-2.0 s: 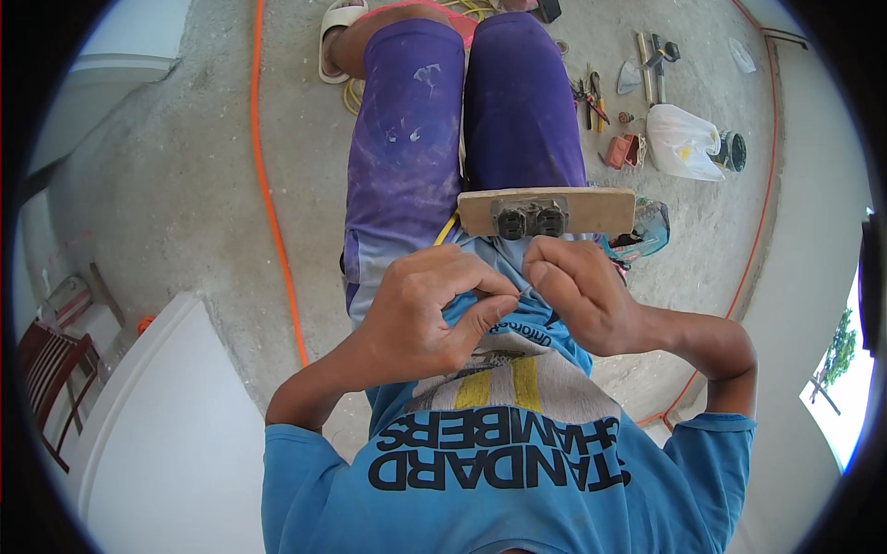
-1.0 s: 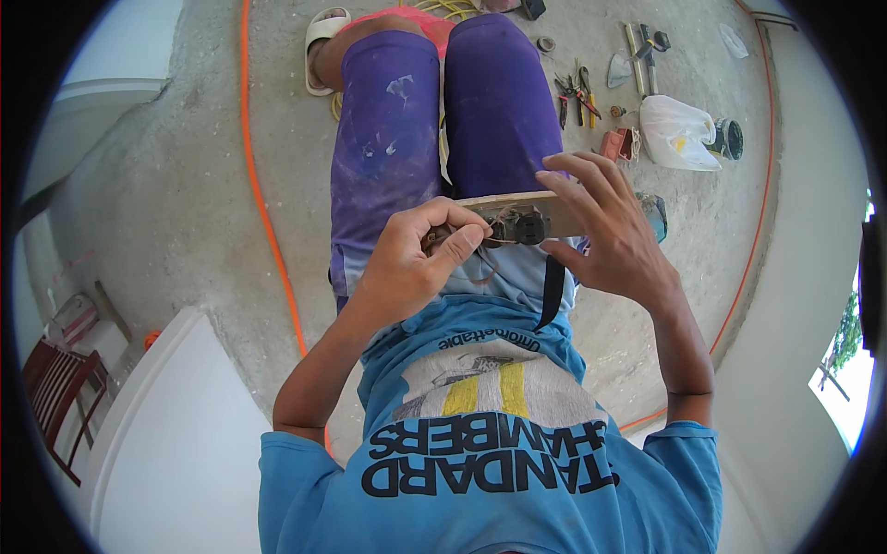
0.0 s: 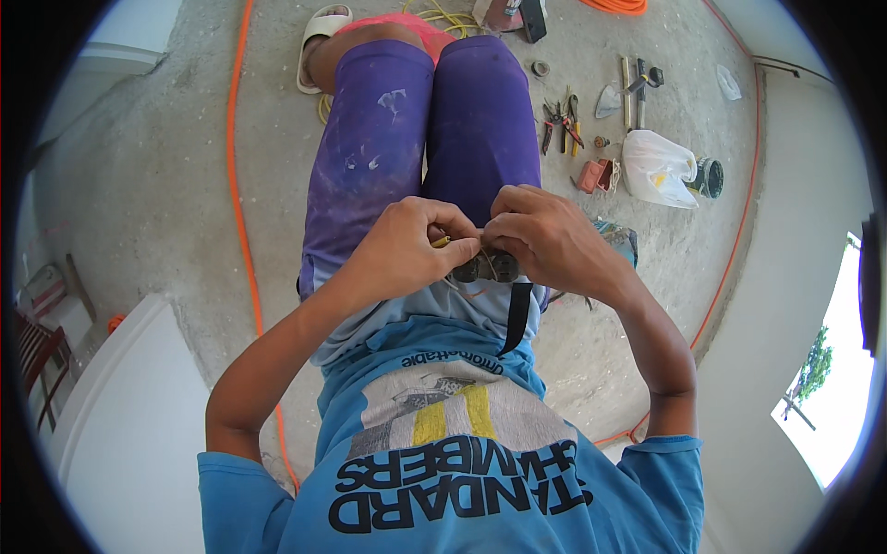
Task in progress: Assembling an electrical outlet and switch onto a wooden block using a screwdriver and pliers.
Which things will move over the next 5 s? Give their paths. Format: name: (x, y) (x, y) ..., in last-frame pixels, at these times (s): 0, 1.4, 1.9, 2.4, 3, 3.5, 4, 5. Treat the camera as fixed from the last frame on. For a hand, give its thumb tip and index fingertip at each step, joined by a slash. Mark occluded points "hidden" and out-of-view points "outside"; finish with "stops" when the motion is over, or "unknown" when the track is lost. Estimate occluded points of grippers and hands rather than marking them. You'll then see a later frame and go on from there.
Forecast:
yellow electrical wire: (441, 242) (455, 266) (457, 267) (459, 268) (456, 274) (454, 271) (452, 268) (446, 258)
left hand: (472, 247)/(467, 240) (469, 271)/(461, 272) (467, 266)/(462, 270) (471, 268)/(472, 264) (467, 273)/(471, 267) (472, 273)/(480, 268) (461, 266)/(470, 258) (467, 274)/(487, 261)
right hand: (507, 243)/(495, 237) (520, 283)/(517, 269) (527, 279)/(524, 274) (528, 282)/(526, 273) (521, 290)/(523, 279) (523, 273)/(515, 257) (529, 286)/(523, 263) (534, 275)/(523, 256)

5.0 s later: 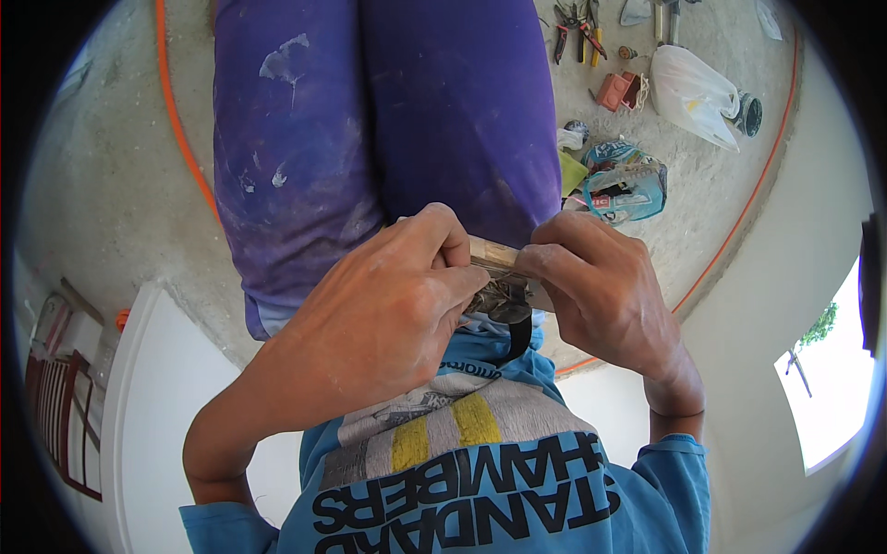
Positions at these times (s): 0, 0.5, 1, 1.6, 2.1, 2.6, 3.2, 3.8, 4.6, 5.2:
yellow electrical wire: (419, 279) (413, 276) (412, 276) (410, 276) (418, 286) (414, 288) (406, 294) (414, 289) hidden hidden
left hand: (451, 296)/(479, 274) (436, 283)/(460, 266) (442, 278)/(460, 266) (446, 274)/(461, 260) (467, 292)/(471, 281) (473, 291)/(471, 285) (453, 306)/(453, 298) (460, 290)/(464, 277) (472, 269)/(476, 259) (483, 267)/(481, 253)
right hand: (545, 275)/(531, 261) (543, 276)/(556, 240) (500, 300)/(512, 286) (518, 312)/(516, 279) (522, 287)/(516, 276) (501, 288)/(525, 257) (530, 303)/(534, 268) (530, 304)/(525, 296) (546, 286)/(542, 273) (541, 304)/(537, 279)

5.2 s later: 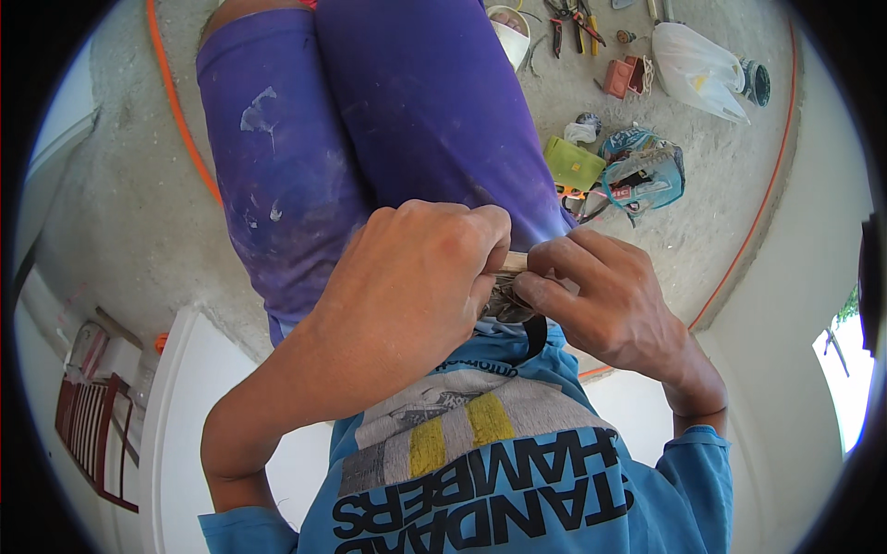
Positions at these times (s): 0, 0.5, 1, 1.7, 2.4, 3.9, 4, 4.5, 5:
wooden block with electrical outlet: (509, 270) (514, 279) (510, 269) (513, 265) (507, 281) (504, 292) stops
yellow electrical wire: hidden hidden (461, 286) (452, 280) (391, 271) (385, 283) (384, 283) (386, 265) (386, 260)
left hand: (479, 275)/(474, 262) (481, 280)/(479, 262) (480, 313)/(489, 286) (483, 304)/(490, 278) (471, 320)/(476, 302) (439, 325)/(460, 318) (444, 321)/(464, 314) (470, 332)/(486, 322) (470, 328)/(490, 312)
right hand: (544, 307)/(535, 282) (549, 324)/(528, 296) (545, 295)/(534, 289) (539, 304)/(538, 288) (523, 324)/(533, 313) (507, 317)/(518, 319) (508, 316)/(518, 318) (511, 324)/(516, 329) (534, 335)/(534, 328)

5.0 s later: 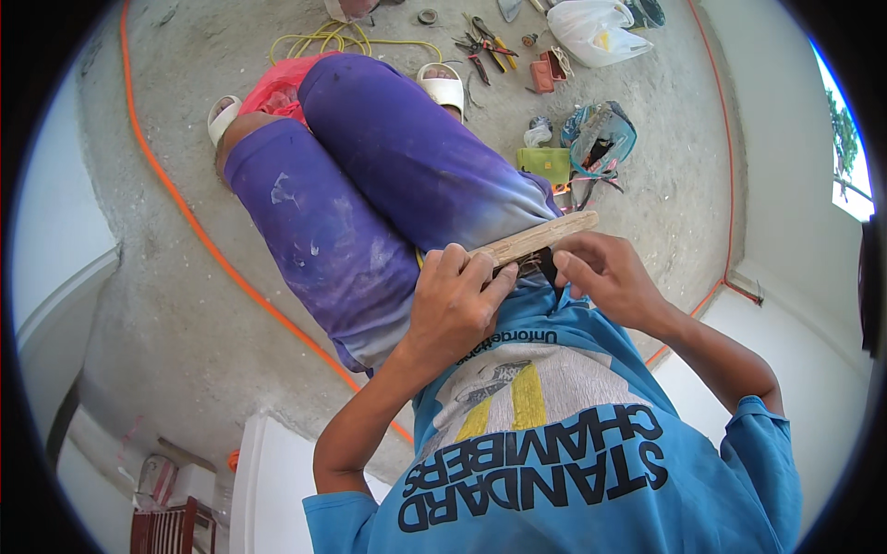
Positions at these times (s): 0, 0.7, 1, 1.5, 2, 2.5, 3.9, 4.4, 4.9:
wooden block with electrical outlet: (516, 247) (498, 240) (491, 238) (499, 240) (524, 242) (521, 230) (495, 241) stops
yellow electrical wire: (419, 258) (307, 29) (344, 29) (347, 31) (424, 257) (331, 41) (354, 32) (437, 71) (433, 74)
left hand: (503, 287)/(512, 266) (505, 278)/(509, 254) (496, 276)/(500, 252) (500, 279)/(501, 254) (513, 286)/(518, 266) (507, 274)/(507, 249) (471, 253)/(464, 249) (458, 257)/(461, 252) (461, 255)/(460, 250)
right hand: (555, 271)/(553, 266) (550, 253)/(514, 245) (541, 252)/(511, 243) (532, 262)/(526, 249) (543, 263)/(545, 269) (569, 243)/(551, 218) (533, 242)/(519, 229) (524, 234)/(507, 221) (530, 239)/(513, 227)

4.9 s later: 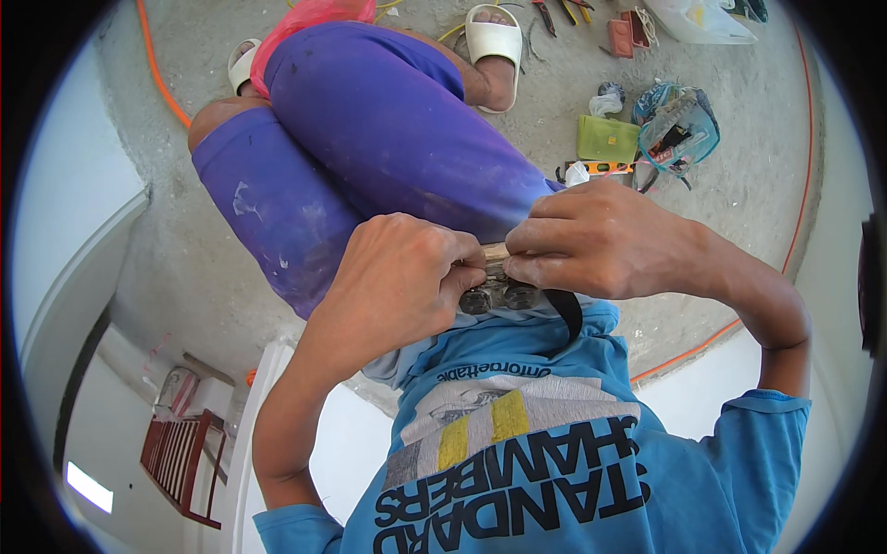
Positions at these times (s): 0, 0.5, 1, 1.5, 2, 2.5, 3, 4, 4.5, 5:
wooden block with electrical outlet: (496, 266) (497, 266) (501, 269) (502, 270) (562, 271) (570, 265) (540, 253) (536, 316) (530, 297) (508, 322)
yellow electrical wire: (452, 33) (435, 36) (431, 126) (429, 214) (429, 284) (441, 276) (300, 11) (409, 244) (476, 285) (458, 310)
left hand: (460, 274)/(460, 267) (466, 275)/(466, 266) (470, 279)/(468, 270) (476, 313)/(468, 296) (528, 326)/(513, 323) (530, 321)/(522, 319) (529, 309)/(521, 290) (501, 331)/(508, 307) (496, 302)/(484, 280) (459, 322)/(457, 309)
right hand: (545, 276)/(527, 258) (548, 275)/(517, 260) (550, 277)/(517, 270) (545, 295)/(535, 279) (560, 319)/(563, 309) (575, 290)/(573, 305) (592, 293)/(549, 277) (559, 293)/(540, 294) (571, 295)/(543, 281) (555, 325)/(534, 305)

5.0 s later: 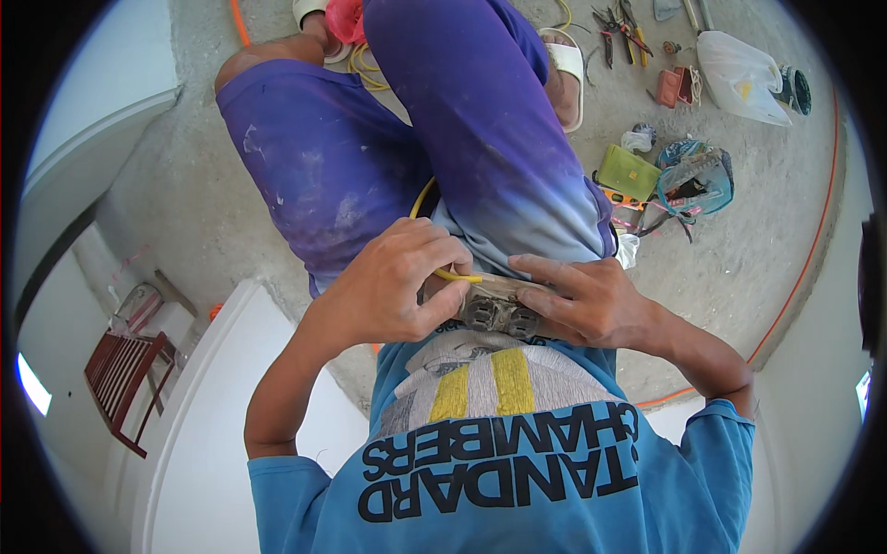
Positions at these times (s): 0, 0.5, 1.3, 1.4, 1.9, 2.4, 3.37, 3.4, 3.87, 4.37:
wooden block with electrical outlet: (500, 301) (499, 308) (506, 321) (509, 318) (536, 249) (538, 228) (516, 207) (517, 204) (547, 204) (532, 193)
yellow electrical wire: (456, 276) (461, 278) (474, 299) (477, 301) (407, 257) (423, 238) (471, 237) (471, 237) (426, 232) (411, 195)
left hand: (454, 288)/(455, 275) (478, 297)/(490, 275) (485, 318)/(484, 299) (487, 320)/(486, 302) (499, 320)/(499, 294) (498, 274)/(510, 258) (489, 262)/(494, 225) (490, 261)/(495, 224) (516, 276)/(525, 247) (512, 262)/(510, 227)
right hand: (543, 318)/(530, 291) (543, 333)/(529, 310) (548, 339)/(517, 330) (552, 338)/(525, 324) (553, 320)/(542, 289) (549, 265)/(547, 278) (559, 234)/(527, 219) (560, 234)/(530, 218) (560, 244)/(559, 237) (577, 236)/(536, 207)

